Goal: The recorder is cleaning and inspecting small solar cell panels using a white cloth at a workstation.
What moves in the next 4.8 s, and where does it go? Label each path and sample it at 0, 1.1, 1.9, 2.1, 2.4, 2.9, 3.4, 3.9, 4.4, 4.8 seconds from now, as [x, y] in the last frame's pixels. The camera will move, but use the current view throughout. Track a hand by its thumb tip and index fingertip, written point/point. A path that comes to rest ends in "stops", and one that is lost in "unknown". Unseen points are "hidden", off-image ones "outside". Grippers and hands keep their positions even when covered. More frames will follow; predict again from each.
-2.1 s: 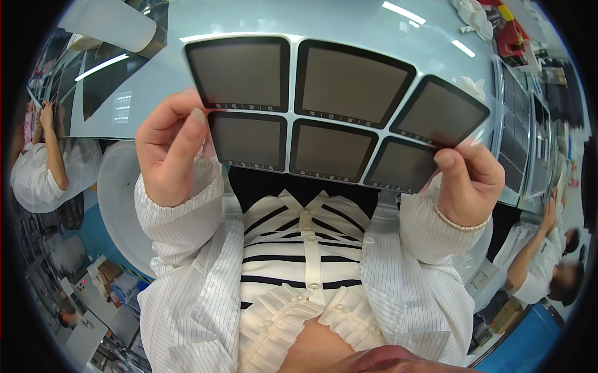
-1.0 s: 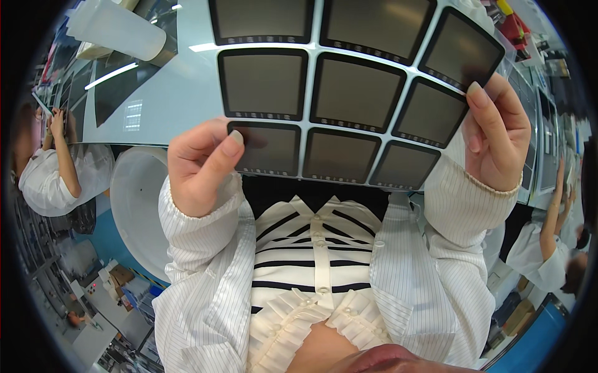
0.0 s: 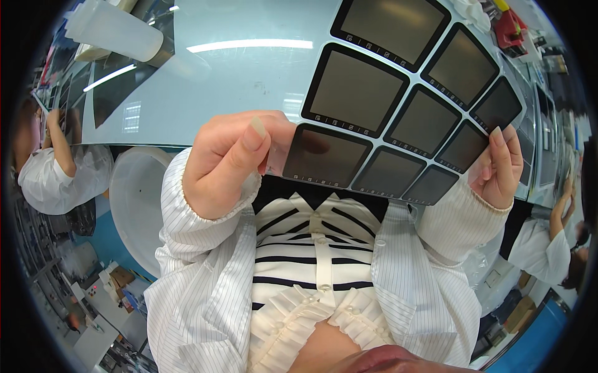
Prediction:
clear sheet of dark panels: [425, 112] [427, 101] [419, 102] [425, 113] [411, 149] [399, 137] [412, 85] [427, 71] [447, 43] [440, 34]
left hand: [257, 132]/[314, 143] [237, 150]/[284, 149] [273, 194]/[276, 195] [276, 203]/[282, 200] [283, 230]/[268, 226] [264, 228]/[248, 225] [255, 186]/[245, 183] [274, 167]/[279, 45] [279, 113]/[292, 26] [257, 87]/[281, 17]
right hand: [496, 133]/[495, 116] [507, 114]/[503, 93] [551, 93]/[547, 58] [556, 103]/[553, 67] [547, 118]/[546, 85] [547, 102]/[545, 68] [554, 82]/[547, 51] [543, 70]/[534, 43] [548, 65]/[540, 39] [548, 59]/[536, 31]

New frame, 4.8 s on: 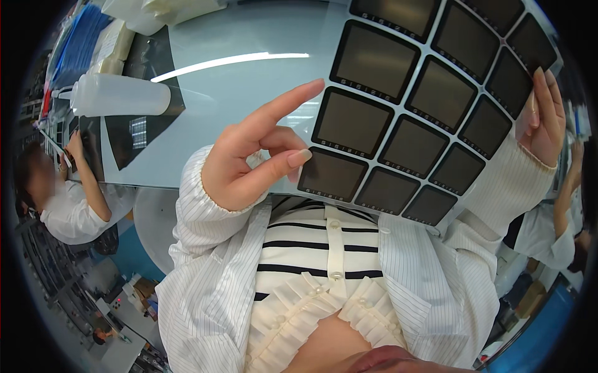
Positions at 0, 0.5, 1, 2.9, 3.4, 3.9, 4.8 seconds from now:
clear sheet of dark panels: [441, 95] [420, 85] [398, 62] [354, 37] [392, 43] [440, 52] [400, 85]
left hand: [293, 153]/[304, 85] [257, 164]/[264, 98] [238, 167]/[235, 101] [189, 102]/[182, 41] [214, 112]/[236, 36] [257, 132]/[257, 48] [277, 164]/[282, 104]
right hand: [543, 90]/[535, 60] [545, 78]/[532, 45] [527, 41]/[515, 12] unknown

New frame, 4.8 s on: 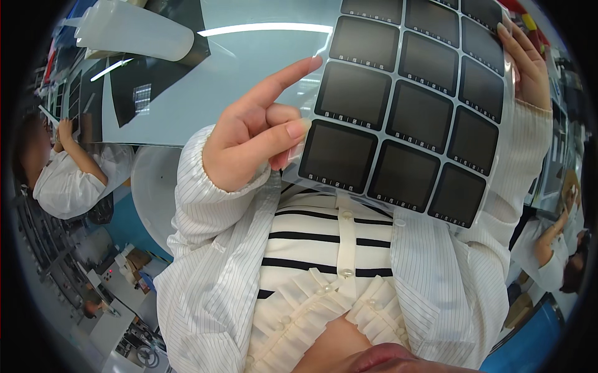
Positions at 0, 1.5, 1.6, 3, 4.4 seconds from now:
clear sheet of dark panels: [429, 67] [379, 57] stops
crumpled white cloth: hidden [383, 101] [354, 112] [346, 18] [341, 48]
left hand: [299, 125]/[308, 66] [296, 104]/[312, 62] [295, 103]/[312, 61] [302, 76]/[296, 15] [243, 36]/[253, 18]
right hand: [509, 28]/[506, 18] [413, 103]/[423, 82] [380, 117]/[386, 95] outside [332, 66]/[344, 55]

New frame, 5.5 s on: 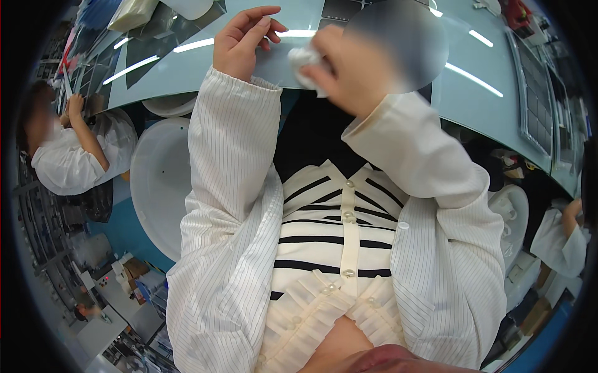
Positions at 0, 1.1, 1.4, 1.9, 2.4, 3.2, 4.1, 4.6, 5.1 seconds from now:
clear sheet of dark panels: [360, 11] [360, 11] [360, 11] [360, 11] [367, 40] [361, 55] [372, 63] stops
crumpled white cloth: [308, 67] [422, 52] [416, 69] [413, 72] [369, 91] [348, 79] [362, 12] [397, 33] [359, 44]
left hand: [264, 19]/[277, 11] [265, 19]/[276, 11] [256, 23]/[268, 14] [286, 56]/[280, 32] [292, 85]/[286, 56] [262, 111]/[287, 65] [262, 131]/[301, 95] [254, 136]/[292, 103] [259, 133]/[294, 103]
right hand: [319, 54]/[332, 40] [407, 54]/[418, 45] [417, 67]/[424, 57] [407, 86]/[412, 73] [391, 96]/[390, 80] [384, 88]/[378, 76] [376, 38]/[381, 26] [412, 67]/[415, 55] [387, 71]/[385, 58]

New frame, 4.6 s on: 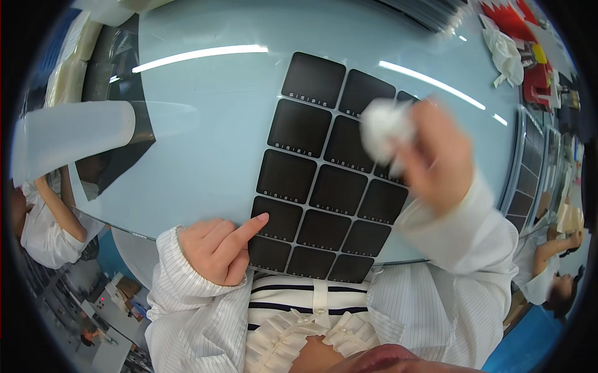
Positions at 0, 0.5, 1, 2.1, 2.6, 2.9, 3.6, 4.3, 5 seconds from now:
clear sheet of dark panels: [338, 185] [338, 185] [338, 185] [338, 185] [338, 185] [338, 185] [346, 173] [351, 180] [344, 184]
crumpled white cloth: [387, 131] [336, 163] [320, 45] [349, 46] [374, 179] [354, 217] [460, 133] [491, 136] [480, 109]
left hand: [231, 241]/[262, 212] [235, 239]/[264, 209] [242, 240]/[274, 210] [243, 236]/[273, 207] [239, 229]/[267, 204] [240, 218]/[264, 197] [237, 211]/[257, 191] [252, 226]/[255, 180] [249, 230]/[262, 186]
right hand: [397, 160]/[404, 151] [366, 172]/[366, 160] [323, 67]/[328, 47] [345, 62]/[354, 44] [394, 166]/[405, 158] [366, 218]/[370, 208] [453, 120]/[466, 107] [415, 263]/[404, 250] [480, 98]/[491, 86]

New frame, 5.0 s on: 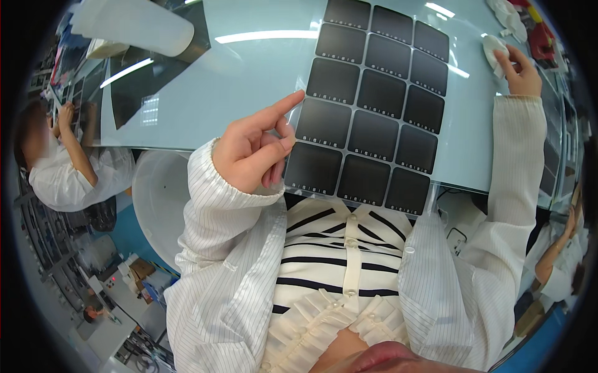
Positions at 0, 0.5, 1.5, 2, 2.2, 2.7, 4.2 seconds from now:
clear sheet of dark panels: [381, 94] [380, 91] [396, 95] [381, 92] [384, 92] [384, 90] [543, 155]
crumpled white cloth: [495, 54] [327, 59] [472, 31] [502, 61] stops
left hand: [280, 145]/[298, 101] [285, 146]/[301, 100] [293, 139]/[309, 97] [281, 139]/[295, 97] [283, 138]/[296, 97] [286, 141]/[299, 96] [306, 133]/[325, 104]
right hand: [495, 53]/[504, 46] [342, 56]/[343, 35] [468, 14]/[474, 11] [466, 215]/[461, 186] [399, 241]/[387, 208] [401, 205]/[389, 199] [543, 217]/[544, 217]

